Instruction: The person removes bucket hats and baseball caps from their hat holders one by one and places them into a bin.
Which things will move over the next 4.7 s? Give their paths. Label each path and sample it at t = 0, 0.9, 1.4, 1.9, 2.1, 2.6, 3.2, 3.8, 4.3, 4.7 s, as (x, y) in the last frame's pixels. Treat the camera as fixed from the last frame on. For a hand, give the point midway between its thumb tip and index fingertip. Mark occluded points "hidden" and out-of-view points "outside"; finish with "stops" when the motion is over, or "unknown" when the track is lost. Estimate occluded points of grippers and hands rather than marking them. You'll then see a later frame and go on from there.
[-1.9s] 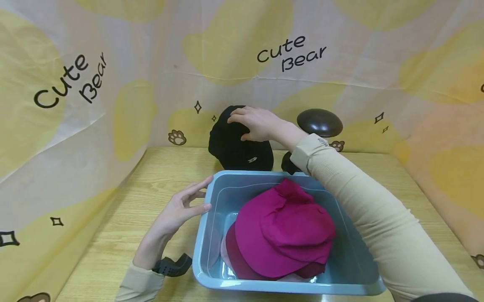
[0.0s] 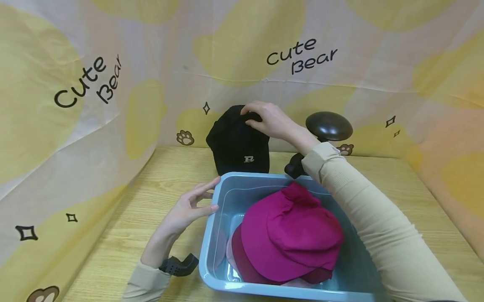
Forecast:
black baseball cap with white R: (239, 139) (248, 130) (249, 131) (254, 128) (262, 126) (268, 124) (276, 123) (288, 121) (299, 133) (307, 151)
right hand: (241, 119) (252, 98) (251, 96) (260, 89) (266, 87) (273, 85) (280, 83) (296, 75) (305, 86) (310, 101)

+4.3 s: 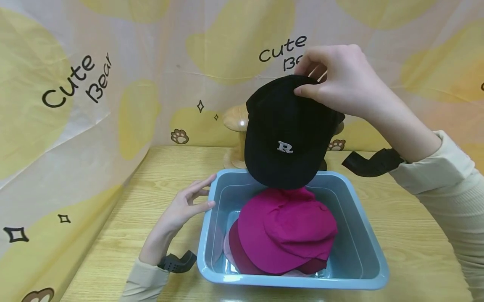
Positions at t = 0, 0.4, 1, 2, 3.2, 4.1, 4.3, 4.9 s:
black baseball cap with white R: (290, 130) (298, 148) (291, 160) (274, 200) (269, 224) (275, 225) (279, 229) (277, 230)
right hand: (295, 83) (300, 98) (298, 114) (274, 158) (280, 186) (309, 210) (307, 209) (294, 218)

